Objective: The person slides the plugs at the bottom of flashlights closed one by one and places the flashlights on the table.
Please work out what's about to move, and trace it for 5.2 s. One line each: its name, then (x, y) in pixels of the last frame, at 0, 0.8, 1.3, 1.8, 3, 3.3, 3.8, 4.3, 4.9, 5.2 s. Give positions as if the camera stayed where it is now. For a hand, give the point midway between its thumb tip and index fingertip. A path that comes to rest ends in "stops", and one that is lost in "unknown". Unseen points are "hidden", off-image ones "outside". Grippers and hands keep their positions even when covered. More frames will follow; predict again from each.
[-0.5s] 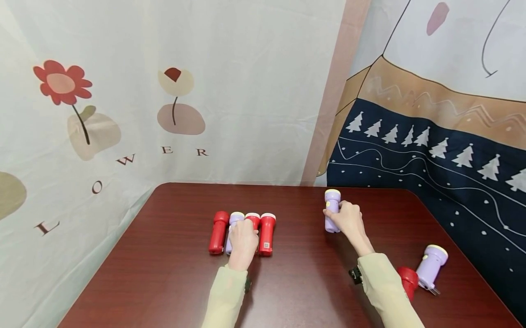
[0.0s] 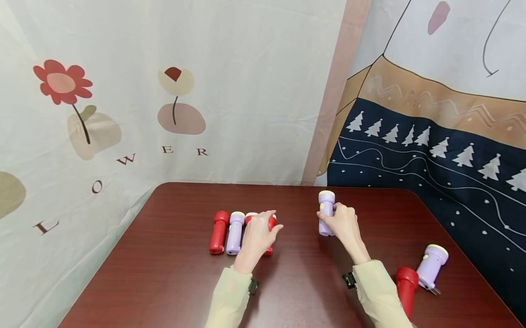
purple flashlight: (326, 213) (312, 219) (310, 221) stops
left hand: (272, 219) (302, 230) (305, 233) (303, 232) stops
right hand: (319, 212) (304, 218) stops

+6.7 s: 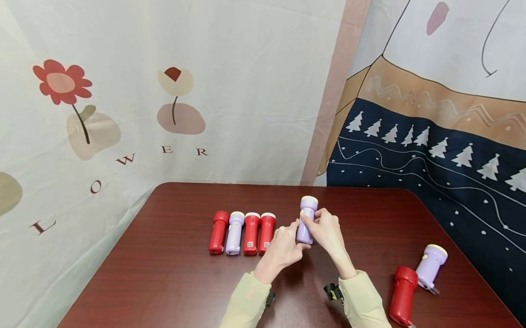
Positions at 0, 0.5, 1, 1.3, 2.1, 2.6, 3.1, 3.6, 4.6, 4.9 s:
purple flashlight: (307, 220) (307, 220) (307, 220) (307, 221) (308, 222) (308, 223) (308, 224) (307, 227) (293, 231) (285, 234)
left hand: (298, 235) (297, 233) (296, 233) (296, 233) (296, 234) (296, 234) (296, 235) (292, 244) (261, 235) (261, 234)
right hand: (301, 218) (302, 218) (302, 218) (302, 219) (302, 220) (303, 221) (303, 222) (301, 224) (286, 229) (278, 232)

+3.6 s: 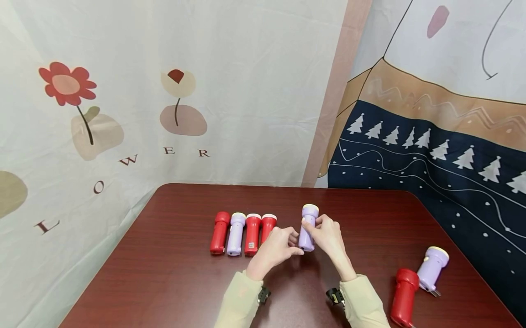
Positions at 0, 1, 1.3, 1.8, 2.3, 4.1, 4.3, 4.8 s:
purple flashlight: (308, 228) (294, 232) (286, 235) stops
left hand: (293, 245) (262, 236) stops
right hand: (302, 225) (287, 230) (279, 233) (277, 230) (276, 231) (397, 284) (396, 295) (397, 296)

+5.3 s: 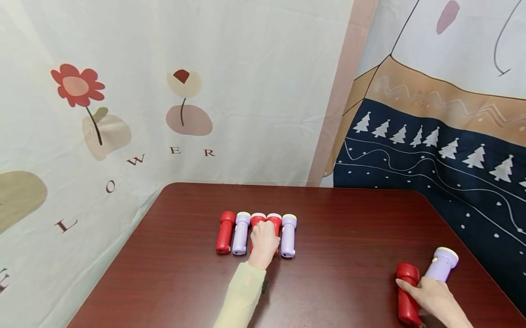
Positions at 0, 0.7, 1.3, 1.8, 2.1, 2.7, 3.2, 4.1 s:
red flashlight: (408, 294) (391, 263) (365, 243) (342, 229) (330, 225) (323, 225) stops
left hand: (268, 235) (268, 236) (268, 235) (276, 229) (295, 232) (313, 241) stops
right hand: (399, 291) (383, 262) (358, 242) (335, 226) (323, 222) (317, 222) (314, 223) (313, 222)

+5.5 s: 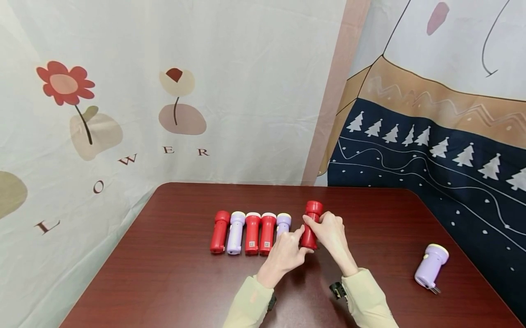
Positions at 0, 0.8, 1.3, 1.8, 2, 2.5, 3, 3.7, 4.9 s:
red flashlight: (311, 225) (312, 226) (313, 226) (313, 226) (312, 227) (312, 231) (312, 233) (300, 235) (299, 236)
left hand: (303, 239) (301, 239) (301, 239) (300, 238) (300, 239) (298, 244) (277, 238) stops
right hand: (305, 222) (305, 224) (306, 224) (306, 224) (306, 224) (306, 228) (305, 230) (291, 231) (292, 232)

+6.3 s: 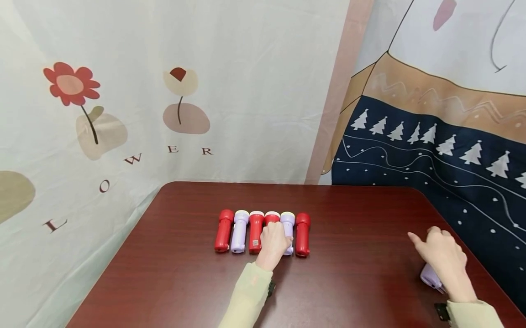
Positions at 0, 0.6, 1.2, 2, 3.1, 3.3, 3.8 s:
purple flashlight: (436, 268) (436, 265) (429, 259) (420, 252) (370, 233) (364, 232) (354, 229)
right hand: (414, 236) (433, 258) unknown

